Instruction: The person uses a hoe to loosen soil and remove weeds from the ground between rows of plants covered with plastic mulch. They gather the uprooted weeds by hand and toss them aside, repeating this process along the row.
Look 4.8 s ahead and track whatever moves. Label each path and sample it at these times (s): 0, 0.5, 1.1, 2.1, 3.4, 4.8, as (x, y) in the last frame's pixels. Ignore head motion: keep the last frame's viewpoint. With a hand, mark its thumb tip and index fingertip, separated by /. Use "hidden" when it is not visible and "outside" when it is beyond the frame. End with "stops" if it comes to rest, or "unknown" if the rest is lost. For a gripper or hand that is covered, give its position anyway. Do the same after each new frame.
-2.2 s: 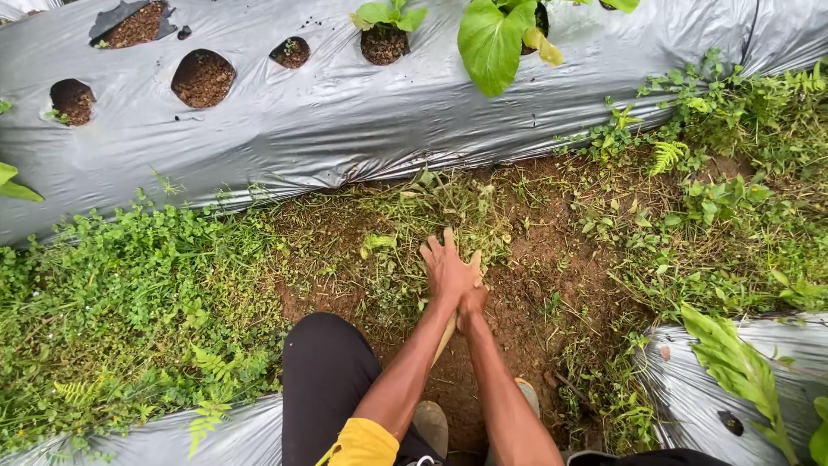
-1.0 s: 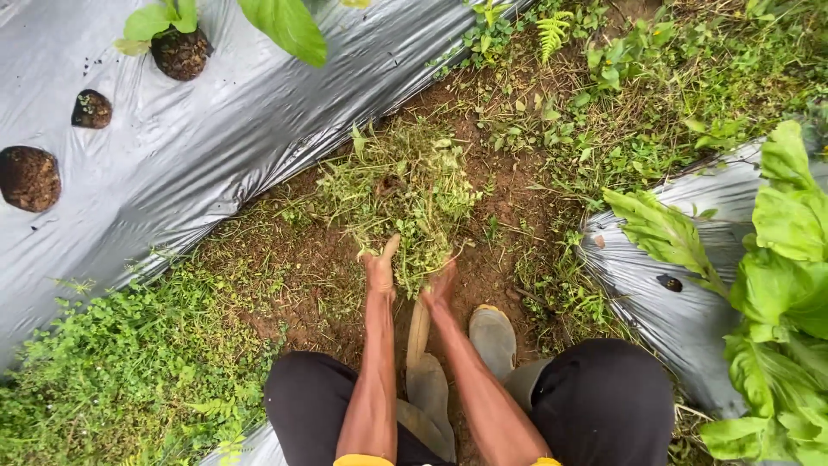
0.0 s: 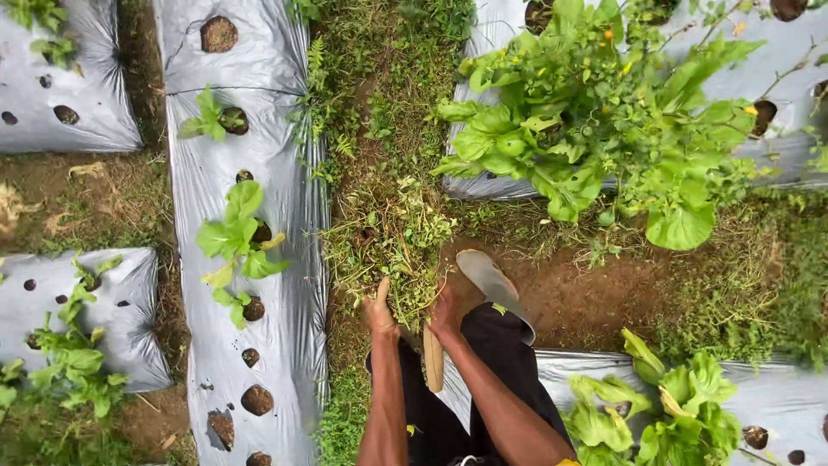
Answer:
hand hoe with wooden handle: (431, 339) (424, 342) (469, 243) (530, 253) (505, 278) (531, 269)
bundle of uprooted weeds: (391, 242) (486, 260) (532, 236) (539, 225) (528, 205) (524, 218)
left hand: (390, 272)/(365, 291) (486, 284)/(439, 275) (543, 224)/(524, 199) (504, 237)/(520, 234) (492, 227)/(501, 231) (476, 293)/(474, 294)
right hand: (451, 285)/(443, 280) (472, 313)/(467, 306) (491, 237)/(488, 236) (531, 247)/(527, 245) (513, 277)/(507, 277) (531, 263)/(527, 264)

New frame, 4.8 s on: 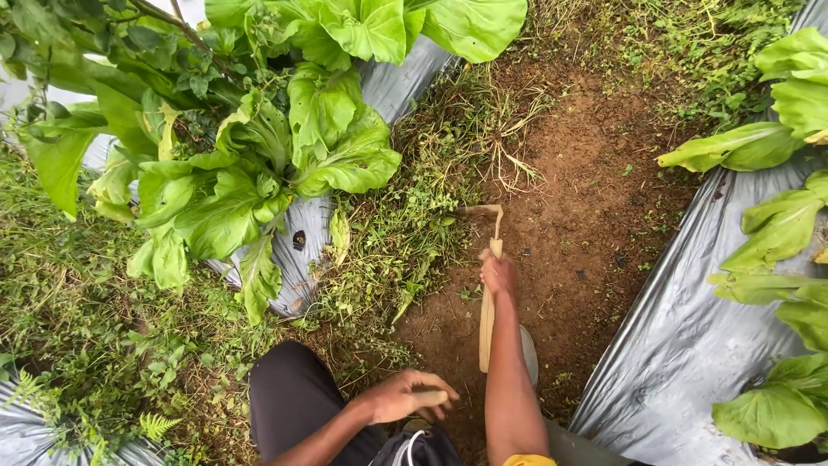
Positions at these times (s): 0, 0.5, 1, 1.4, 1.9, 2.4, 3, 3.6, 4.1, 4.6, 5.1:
hand hoe with wooden handle: (494, 259) (476, 261) (474, 269) (459, 263) (467, 241) (460, 251) (443, 256) (482, 279) (495, 285) (480, 296) (508, 306)
bundle of uprooted weeds: (401, 233) (395, 235) (395, 235) (395, 235) (402, 231) (406, 231) (400, 234) (408, 257) (404, 248) (424, 210) (417, 209)
right hand: (483, 255)/(482, 261) (468, 259)/(464, 267) (470, 265)/(462, 266) (452, 256)/(451, 265) (455, 234)/(452, 239) (448, 247)/(455, 251) (437, 256)/(437, 259) (478, 271)/(475, 276) (486, 277)/(485, 281) (482, 294)/(476, 297) (514, 299)/(506, 297)

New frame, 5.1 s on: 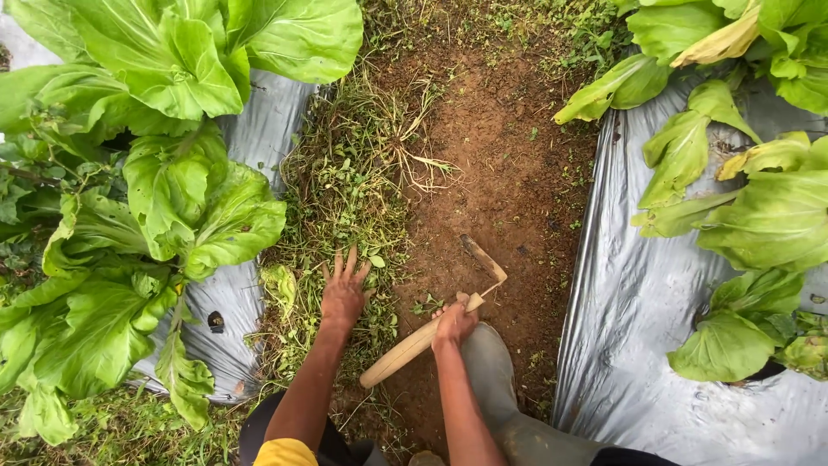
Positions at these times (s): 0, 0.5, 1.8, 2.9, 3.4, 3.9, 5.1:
hand hoe with wooden handle: (463, 308) (496, 258) hidden outside outside outside outside
bundle of uprooted weeds: (334, 246) (344, 228) hidden hidden hidden hidden hidden
left hand: (375, 287)/(369, 261) (426, 304)/(415, 279) unknown
right hand: (466, 299)/(458, 299) (486, 253)/(498, 255) unknown

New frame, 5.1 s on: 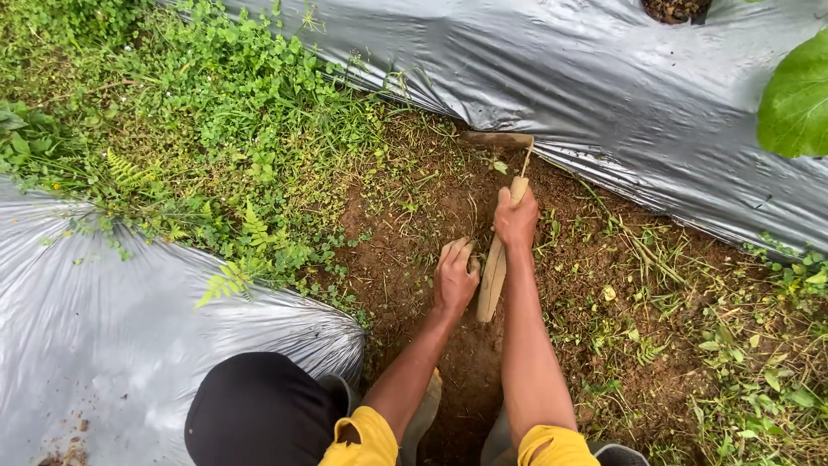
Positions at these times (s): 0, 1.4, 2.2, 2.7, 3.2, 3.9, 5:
hand hoe with wooden handle: (515, 198) (492, 236) (475, 240) (459, 227) (464, 223) (482, 243) (518, 236)
left hand: (471, 260)/(472, 249) (419, 201)/(395, 188) (405, 213)/(401, 209) (410, 220)/(405, 216) (408, 232)/(405, 229) (433, 269)/(435, 264) (461, 259)/(435, 238)
right hand: (507, 192)/(508, 193) (479, 235)/(486, 238) (460, 237)/(465, 241) (447, 228)/(454, 228) (452, 223)/(454, 223) (471, 253)/(480, 251) (500, 241)/(511, 245)

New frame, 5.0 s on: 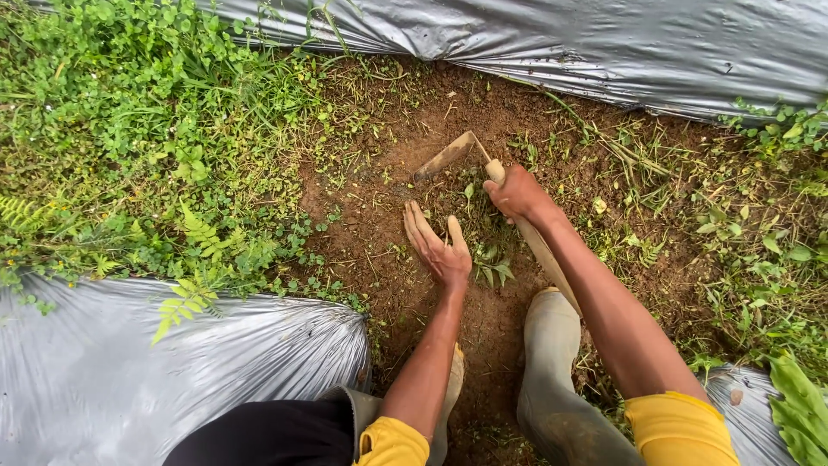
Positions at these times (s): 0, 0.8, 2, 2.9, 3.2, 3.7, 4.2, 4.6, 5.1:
hand hoe with wooden handle: (501, 179) (581, 178) (628, 213) (687, 201) (665, 233) (692, 219) (791, 213) (779, 239) (703, 223)
left hand: (449, 217)/(415, 202) (567, 215)/(558, 197) (581, 157)/(571, 132) (617, 189)/(628, 169) (652, 186)/(656, 148) (666, 176)/(658, 151) (640, 200)/(639, 183) (629, 207)/(627, 199) (572, 198)/(561, 176)
right hand: (484, 188)/(494, 191) (562, 189)/(573, 197) (617, 208)/(615, 216) (678, 193)/(667, 201) (655, 229)/(649, 237) (680, 212)/(675, 221) (792, 201)/(773, 200) (782, 219)/(766, 222) (702, 209)/(686, 217)

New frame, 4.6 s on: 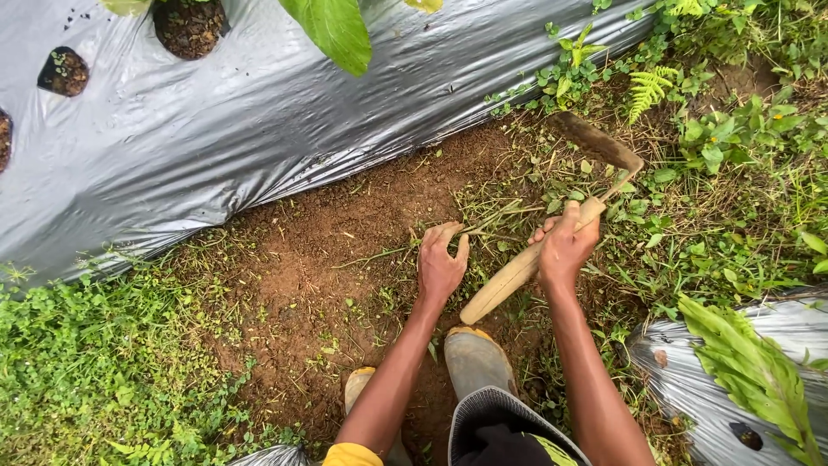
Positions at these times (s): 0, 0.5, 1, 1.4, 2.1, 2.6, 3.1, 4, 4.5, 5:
hand hoe with wooden handle: (582, 217) (531, 219) (593, 239) (586, 231) (575, 230) (568, 226) (543, 230) (556, 238) (572, 233) (569, 228)
left hand: (463, 238)/(462, 228) (399, 267)/(384, 249) (421, 258)/(409, 241) (472, 222)/(472, 201) (471, 216)/(471, 214) (468, 219)/(467, 217) (468, 220)/(467, 218) (467, 214)/(450, 197) (471, 200)/(469, 187) (468, 233)/(471, 223)
right hand: (573, 199)/(565, 205) (522, 208)/(516, 220) (586, 224)/(577, 236) (581, 220)/(572, 224) (566, 216)/(557, 218) (562, 213)/(556, 215) (532, 228)/(530, 233) (542, 233)/(540, 239) (561, 227)/(557, 232) (554, 220)/(550, 224)

